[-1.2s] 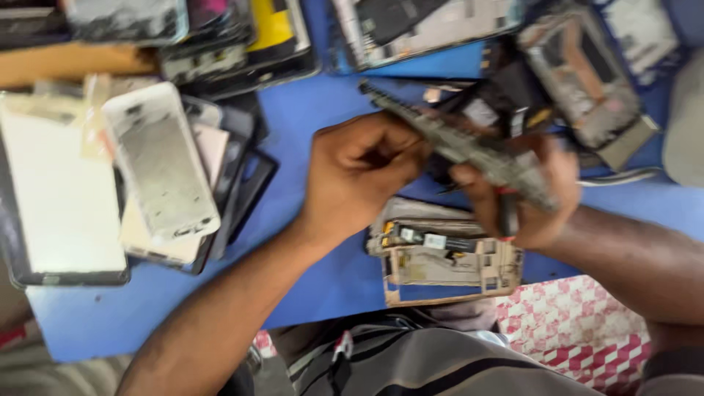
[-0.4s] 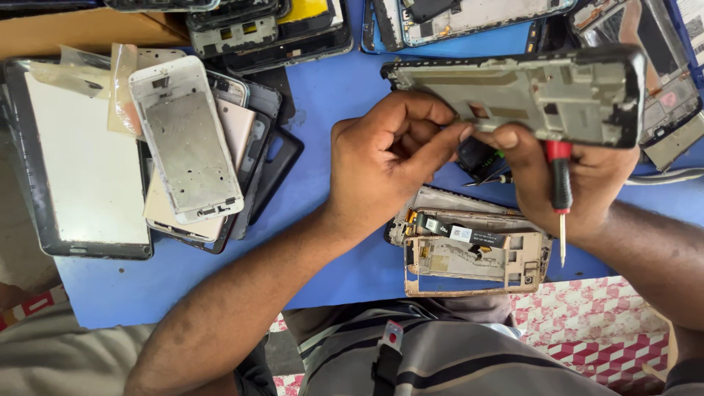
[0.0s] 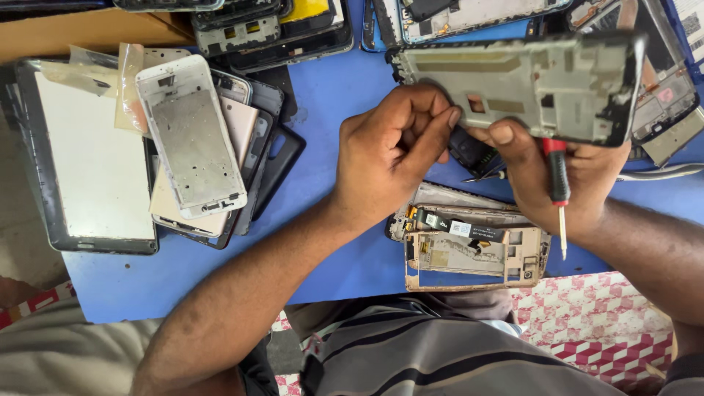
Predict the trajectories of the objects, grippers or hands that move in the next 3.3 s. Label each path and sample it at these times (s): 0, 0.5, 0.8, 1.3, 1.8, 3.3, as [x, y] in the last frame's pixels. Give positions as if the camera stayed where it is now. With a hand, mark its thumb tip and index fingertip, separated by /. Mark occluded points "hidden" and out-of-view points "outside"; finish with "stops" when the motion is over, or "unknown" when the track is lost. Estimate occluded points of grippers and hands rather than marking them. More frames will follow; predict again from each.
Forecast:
grey metal phone frame with black edges: [517, 88] [521, 77] [523, 76] [534, 78] [500, 115] [528, 58]
red and black screwdriver: [559, 187] [568, 182] [578, 180] [585, 177] [549, 202] [595, 164]
right hand: [495, 126]/[495, 110] [506, 115]/[500, 103] [513, 115]/[505, 99] [532, 107]/[523, 100] [498, 135]/[521, 122] [524, 93]/[526, 65]

